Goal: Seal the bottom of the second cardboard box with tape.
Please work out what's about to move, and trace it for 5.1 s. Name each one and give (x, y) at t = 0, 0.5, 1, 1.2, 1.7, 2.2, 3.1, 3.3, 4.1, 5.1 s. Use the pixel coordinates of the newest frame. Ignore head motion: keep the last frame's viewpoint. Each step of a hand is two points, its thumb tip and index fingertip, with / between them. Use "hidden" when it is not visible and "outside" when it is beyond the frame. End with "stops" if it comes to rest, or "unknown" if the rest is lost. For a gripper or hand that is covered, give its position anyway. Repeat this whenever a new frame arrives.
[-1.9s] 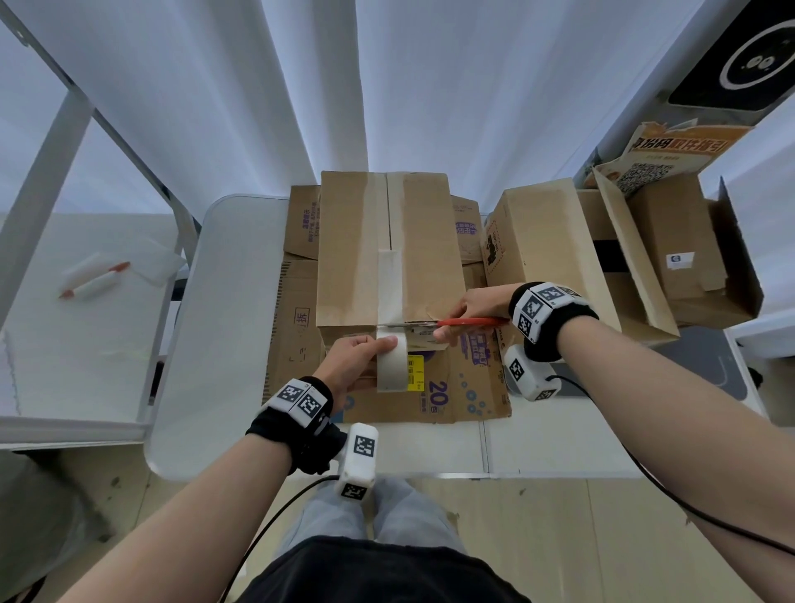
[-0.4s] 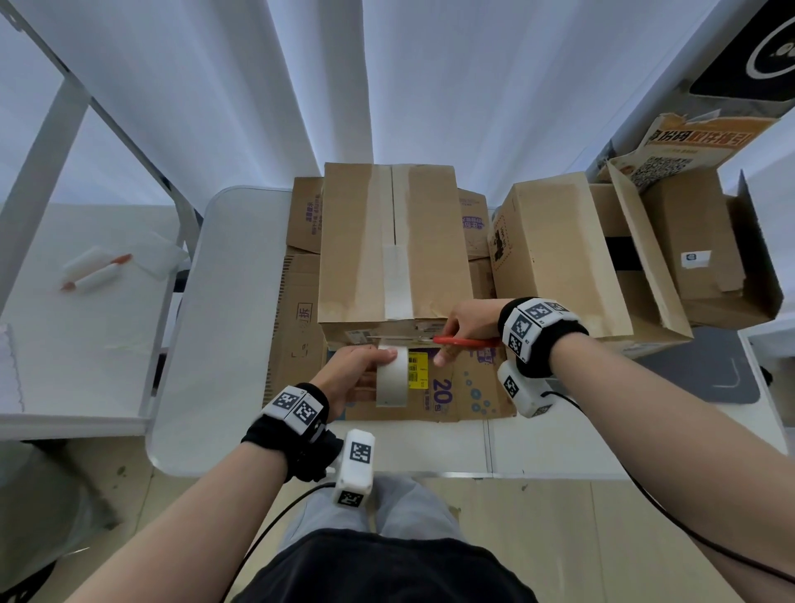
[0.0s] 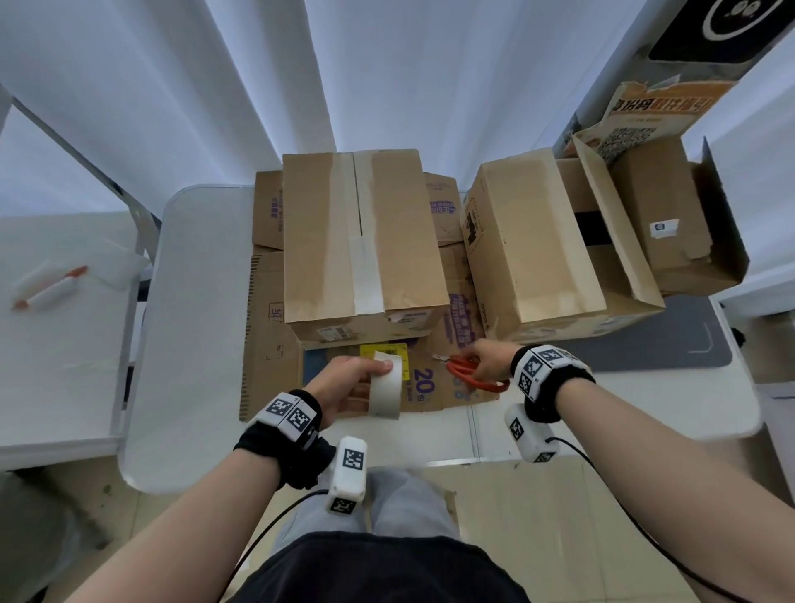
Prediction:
red-handled scissors: (465, 369) (526, 380) (541, 379) stops
roll of clear tape: (386, 384) (432, 374) (460, 362) (466, 358) (456, 324) (404, 262) (381, 235) (384, 235) (436, 286) (608, 389)
left hand: (391, 364)/(390, 370) (432, 360)/(428, 364) (453, 347)/(451, 352) (456, 347)/(456, 353) (440, 313)/(430, 331) (376, 320)/(370, 303) (370, 319)/(368, 313) (371, 297)/(370, 296) (384, 329)/(373, 309) (383, 329)/(376, 308)
right hand: (461, 387)/(461, 376) (520, 406)/(528, 376) (522, 378)/(540, 384) (485, 364)/(485, 386) (450, 302)/(454, 316) (401, 246)/(402, 264) (362, 260)/(375, 272) (363, 258)/(377, 272) (428, 294)/(440, 320) (557, 384)/(567, 385)

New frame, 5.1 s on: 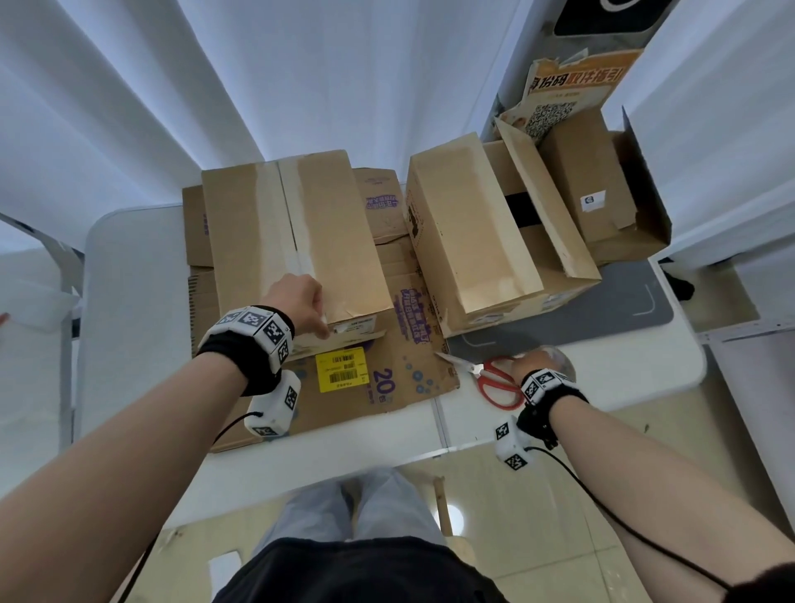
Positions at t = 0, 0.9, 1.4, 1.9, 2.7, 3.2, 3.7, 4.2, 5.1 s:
plain brown PICO cardboard box: (294, 250) (294, 250) (294, 250) (294, 250) (294, 250) (294, 250) (294, 250) (294, 250) (261, 249)
left hand: (328, 339)/(317, 319) (324, 335)/(315, 318) (305, 330)/(320, 310) (310, 348)/(315, 335) (317, 326)/(302, 324) (325, 331)/(298, 278) (331, 334)/(296, 248) (319, 336)/(293, 243) (265, 303)/(188, 257)
right hand: (511, 366)/(522, 364) (442, 316)/(446, 345) (320, 302)/(310, 289) (315, 313)/(306, 287) (314, 330)/(305, 285) (314, 337)/(305, 271) (312, 334)/(295, 247) (304, 320)/(302, 251) (345, 260)/(345, 261)

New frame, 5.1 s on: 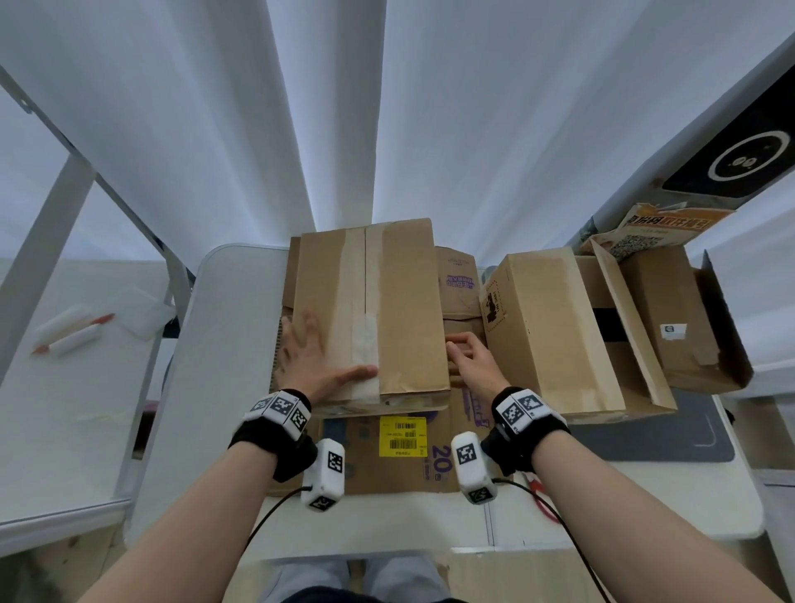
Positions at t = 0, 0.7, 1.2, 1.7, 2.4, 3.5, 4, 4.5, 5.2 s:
plain brown PICO cardboard box: (370, 315) (387, 304) (361, 313) (354, 325) (337, 324) (376, 332) (349, 332) (352, 329) (399, 279)
left hand: (374, 369)/(306, 309) (352, 372)/(336, 340) (301, 331)/(367, 342) (284, 349)/(319, 363) (259, 348)/(290, 373) (352, 380)/(268, 318) (350, 370)/(269, 318) (356, 371)/(265, 315) (415, 328)/(313, 265)
right hand: (445, 342)/(442, 342) (434, 326)/(456, 309) (392, 346)/(417, 305) (387, 342)/(399, 324) (423, 365)/(429, 367) (443, 358)/(467, 387) (416, 347)/(405, 331) (368, 389)/(414, 351) (435, 346)/(480, 311)

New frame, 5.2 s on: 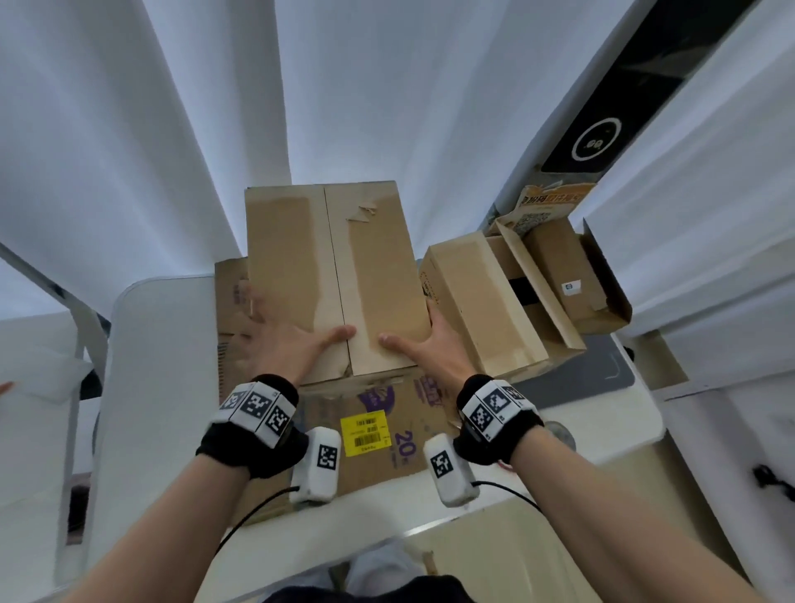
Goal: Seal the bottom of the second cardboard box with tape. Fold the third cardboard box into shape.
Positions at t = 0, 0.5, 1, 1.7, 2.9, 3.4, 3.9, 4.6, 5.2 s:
plain brown PICO cardboard box: (335, 282) (493, 232) (522, 255) (527, 268) (529, 254) stops
roll of clear tape: hidden hidden hidden hidden hidden hidden (203, 469) (325, 378) (396, 352)
left hand: (359, 324)/(247, 283) (533, 274)/(408, 226) (555, 290)/(453, 253) (563, 297)/(475, 249) (223, 447)/(208, 462) (215, 485)/(196, 486) (211, 436)/(223, 429) (318, 353)/(327, 350) (388, 354)/(375, 327)
right hand: (380, 336)/(414, 298) (573, 266)/(593, 244) (591, 267)/(611, 254) (575, 270)/(585, 253) (275, 418)/(282, 413) (266, 445)/(269, 445) (261, 422)/(254, 425) (338, 374)/(334, 367) (404, 346)/(388, 350)

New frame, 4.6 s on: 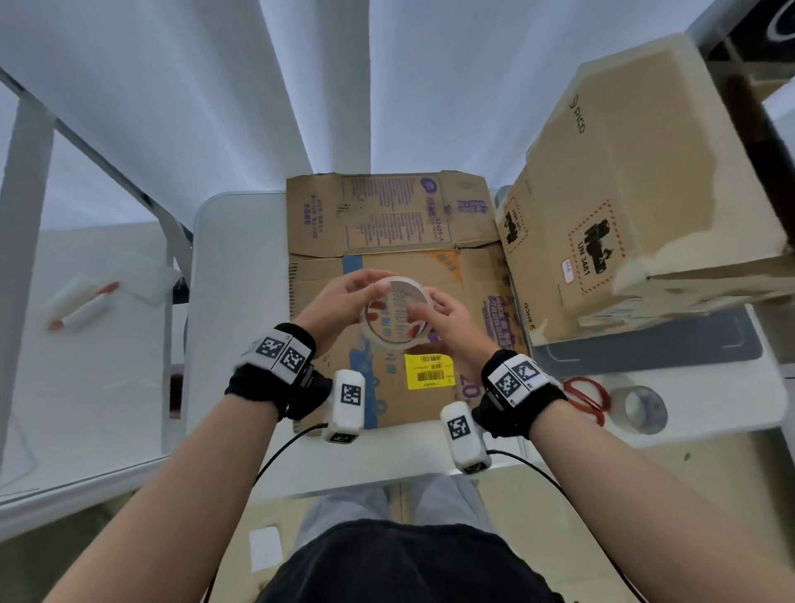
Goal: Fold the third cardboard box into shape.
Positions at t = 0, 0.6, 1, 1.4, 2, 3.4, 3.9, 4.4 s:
blue and purple printed cardboard box: (397, 280) (397, 280) (397, 280) (397, 280) (397, 280) (383, 283) (372, 239) (457, 239)
roll of clear tape: (396, 311) (468, 292) (493, 326) (556, 385) (588, 369) stops
left hand: (388, 282)/(398, 280) (466, 291)/(454, 260) (495, 326)/(486, 301) (548, 386)/(545, 360) (586, 387)/(571, 374) (292, 283)/(278, 279) (336, 176)/(333, 160) (512, 185)/(486, 156)
right hand: (408, 308)/(404, 299) (485, 284)/(465, 287) (507, 323)/(491, 324) (574, 397)/(561, 394) (591, 394)/(585, 380) (480, 351)/(477, 357) (420, 228)/(411, 234) (476, 124)/(452, 154)

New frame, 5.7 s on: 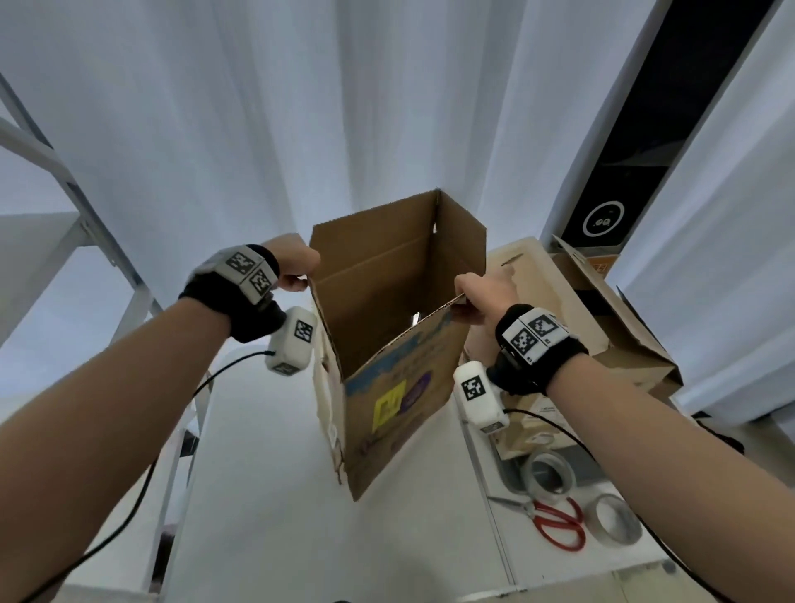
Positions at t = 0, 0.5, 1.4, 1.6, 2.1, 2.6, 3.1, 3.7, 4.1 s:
blue and purple printed cardboard box: (395, 336) (376, 330) (364, 332) (369, 336) (368, 341) (364, 342) (362, 337) (366, 342) (369, 346)
left hand: (303, 270)/(309, 276) (264, 283)/(269, 288) (264, 288)/(269, 299) (282, 281)/(270, 271) (332, 319)/(307, 330) (321, 350)/(319, 332) (313, 315)/(300, 322) (303, 332)/(303, 276) (334, 281)/(325, 234)
right hand: (464, 290)/(490, 271) (468, 277)/(510, 255) (462, 278)/(466, 263) (459, 283)/(466, 268) (417, 327)/(429, 294) (371, 314)/(406, 319) (387, 261)/(419, 296) (381, 335)/(392, 297) (388, 351)/(400, 301)

